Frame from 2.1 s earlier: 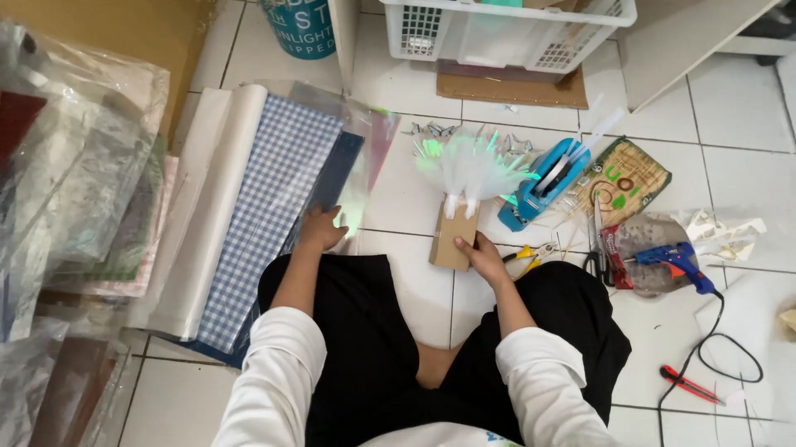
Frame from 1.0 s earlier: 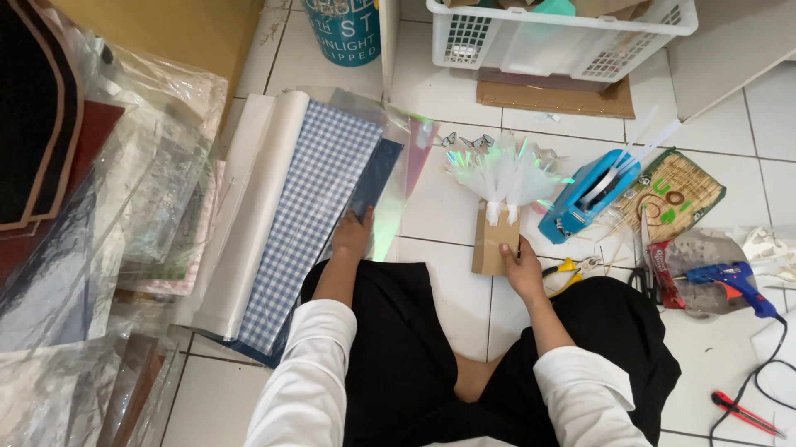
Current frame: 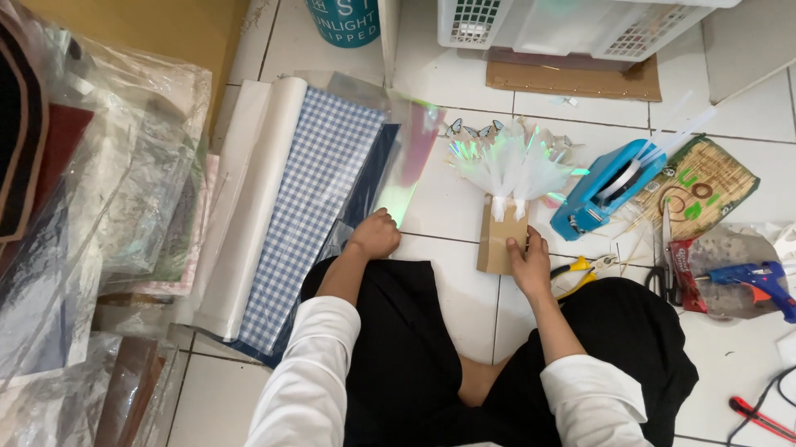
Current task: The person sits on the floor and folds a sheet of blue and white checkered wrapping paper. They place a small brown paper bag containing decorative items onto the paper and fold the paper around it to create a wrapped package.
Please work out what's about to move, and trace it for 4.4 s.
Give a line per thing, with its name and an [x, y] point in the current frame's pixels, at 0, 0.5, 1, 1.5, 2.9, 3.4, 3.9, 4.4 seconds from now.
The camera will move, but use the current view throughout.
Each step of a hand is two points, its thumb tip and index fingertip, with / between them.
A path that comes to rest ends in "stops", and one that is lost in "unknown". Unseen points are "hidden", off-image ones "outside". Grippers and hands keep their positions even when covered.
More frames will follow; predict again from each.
butterfly bouquet with brown paper base: [509, 196] [513, 195] [519, 189] [534, 187] [515, 186] [507, 186] [505, 186] [515, 195]
iridescent cellophane sheet: [405, 168] [402, 163] [399, 150] [382, 123] [412, 146] stops
left hand: [395, 236]/[387, 240] [392, 231]/[382, 205] [384, 203]/[382, 206] [362, 190]/[367, 194] [341, 225]/[325, 192] [316, 198]/[319, 201] [320, 194]/[317, 196] [322, 215]/[324, 215]

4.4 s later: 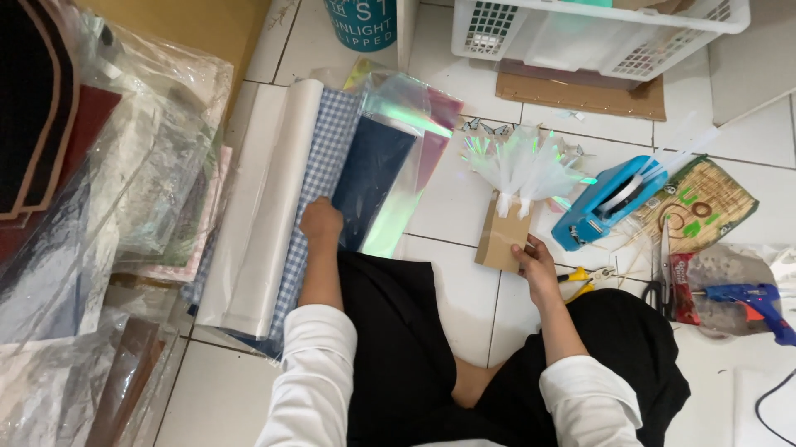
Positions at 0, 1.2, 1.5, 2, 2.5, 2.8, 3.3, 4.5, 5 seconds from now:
pack of blue checkered wrapping paper: [311, 205] [359, 311] [415, 324] [424, 351] [429, 339] [430, 341] [421, 343] [315, 151] [324, 243]
left hand: [326, 210]/[328, 211] [380, 356]/[392, 331] [417, 387]/[435, 370] [421, 365]/[421, 352] [298, 323]/[278, 319] [311, 316]/[290, 316] [267, 324]/[268, 299] [276, 243]/[286, 242] [366, 334]/[368, 318]
right hand: [509, 244]/[524, 234] [488, 262]/[485, 248] [549, 284]/[540, 248] [542, 337]/[529, 307] [534, 304]/[541, 287] [542, 313]/[536, 294] [551, 310]/[542, 289] [430, 173]/[447, 129] [432, 260]/[424, 246]

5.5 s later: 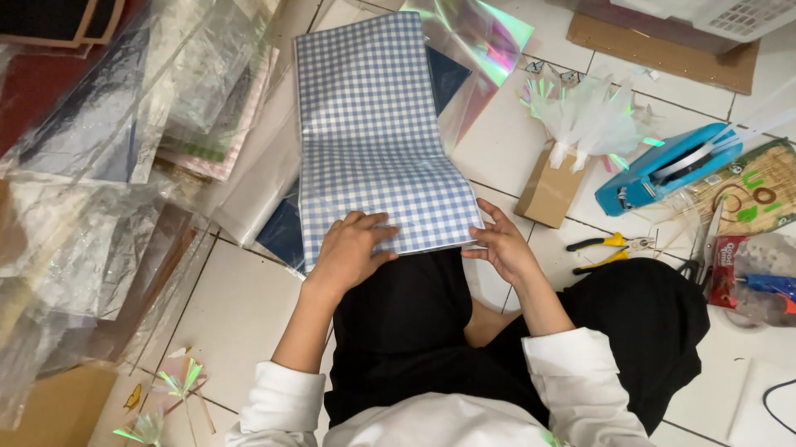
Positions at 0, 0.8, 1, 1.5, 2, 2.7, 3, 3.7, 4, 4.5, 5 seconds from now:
pack of blue checkered wrapping paper: [376, 143] [391, 133] [393, 126] [394, 126] [392, 124] [390, 124] [392, 124] [391, 130] [389, 131] [374, 110] [379, 96]
single blue checkered sheet with white back: hidden hidden hidden hidden hidden hidden hidden hidden hidden [387, 184] [400, 163]
left hand: [390, 255]/[395, 233] [384, 218]/[384, 210] [402, 253]/[398, 218] [381, 226]/[393, 215] [375, 224]/[400, 218] [404, 245]/[404, 207] [406, 250]/[404, 210] [390, 232]/[401, 219] [385, 219]/[390, 214] [350, 178]/[359, 167] [359, 200]/[361, 199]
right hand: [472, 232]/[479, 204] [484, 219]/[491, 204] [493, 209]/[496, 209] [503, 199]/[497, 212] [489, 204]/[489, 212] [458, 225]/[459, 225] [458, 224]/[456, 226] [459, 227]/[452, 234] [439, 235]/[440, 221] [423, 172]/[417, 172] [436, 143]/[431, 139]

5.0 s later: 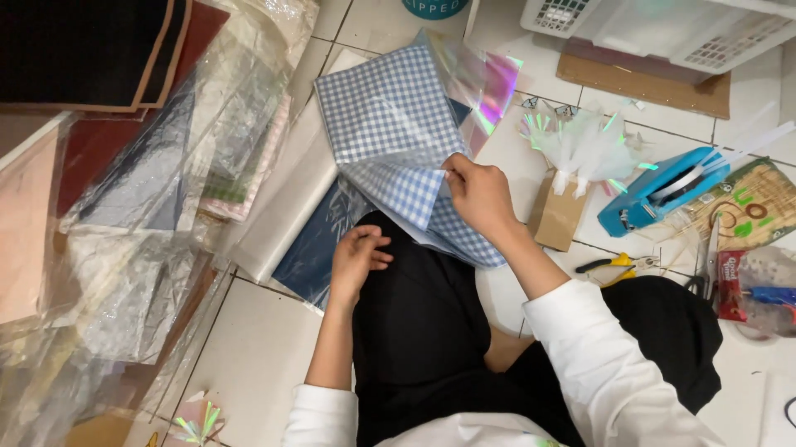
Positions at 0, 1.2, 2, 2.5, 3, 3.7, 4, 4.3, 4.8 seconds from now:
pack of blue checkered wrapping paper: [396, 137] [419, 153] [400, 122] [418, 116] [426, 111] [497, 94] stops
single blue checkered sheet with white back: [417, 196] [433, 202] [429, 173] [451, 192] [652, 316] [517, 240] [512, 222] [494, 202] [414, 234]
left hand: [377, 233]/[377, 231] [416, 225]/[422, 229] [390, 187]/[394, 182] [364, 170]/[385, 181] [409, 179]/[396, 174] [391, 208]/[375, 189] [505, 267]/[498, 244] [505, 224]/[469, 199] [347, 248]/[355, 233]
right hand: [450, 176]/[445, 173] [435, 250]/[442, 236] [441, 183]/[431, 172] [529, 197]/[485, 179] outside [669, 285]/[660, 281] [592, 294]/[588, 280] [512, 339]/[504, 321] [525, 302]/[521, 292]

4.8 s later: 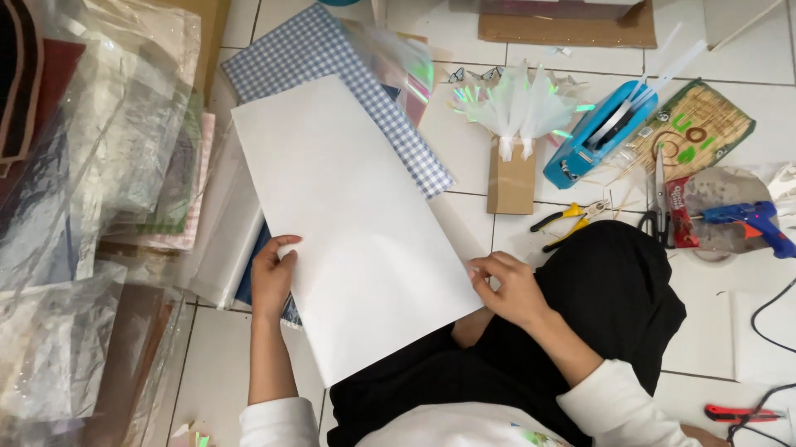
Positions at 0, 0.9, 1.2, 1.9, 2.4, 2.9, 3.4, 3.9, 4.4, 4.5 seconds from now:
single blue checkered sheet with white back: [352, 230] [340, 212] [342, 211] [346, 227] [338, 229] [342, 235] [369, 238] [416, 222] [392, 210] [389, 209]
left hand: [292, 256]/[297, 239] [458, 281]/[460, 277] [452, 269]/[451, 279] [284, 282]/[286, 237] [310, 270]/[307, 244] [295, 278]/[292, 257] [301, 274]/[305, 254] [305, 264]/[310, 288] [315, 244]/[311, 236] [311, 232]/[308, 225]
right hand: [471, 275]/[466, 266] [443, 328]/[446, 313] [441, 329]/[447, 317] [422, 260]/[416, 219] [432, 264]/[421, 218] [426, 235]/[412, 217] [441, 238]/[432, 219] [455, 226]/[460, 232] [444, 245]/[451, 254] [444, 247]/[450, 256]

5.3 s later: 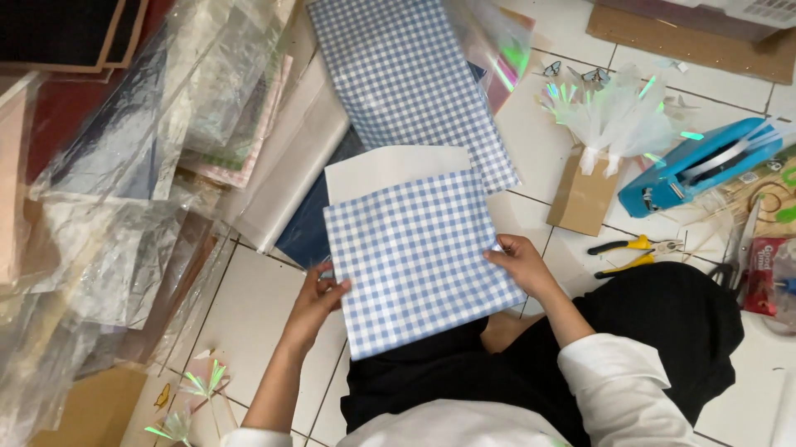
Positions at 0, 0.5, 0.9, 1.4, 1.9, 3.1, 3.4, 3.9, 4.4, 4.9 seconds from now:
butterfly bouquet with brown paper base: [601, 149] [601, 149] [601, 149] [601, 149] [601, 149] [610, 140] [676, 121] [577, 141] [527, 166] [533, 167]
single blue checkered sheet with white back: [419, 252] [413, 234] [422, 236] [420, 234] [531, 183] [421, 85] [472, 106] [470, 142] [477, 142] [482, 142]
left hand: [353, 280]/[339, 268] [361, 247]/[357, 248] [379, 255]/[373, 253] [385, 255]/[382, 255] [483, 211]/[451, 170] [393, 135]/[383, 137] [418, 141]/[416, 141] [448, 149]/[447, 150] [461, 157]/[448, 154] [466, 154]/[451, 152]
right hand: [478, 253]/[492, 259] [538, 230]/[498, 235] [487, 264]/[492, 246] [491, 264]/[518, 234] [582, 234]/[587, 206] [571, 188]/[634, 155] [599, 186]/[697, 152] [555, 222]/[636, 178] [515, 237]/[560, 191] [517, 234]/[561, 188]

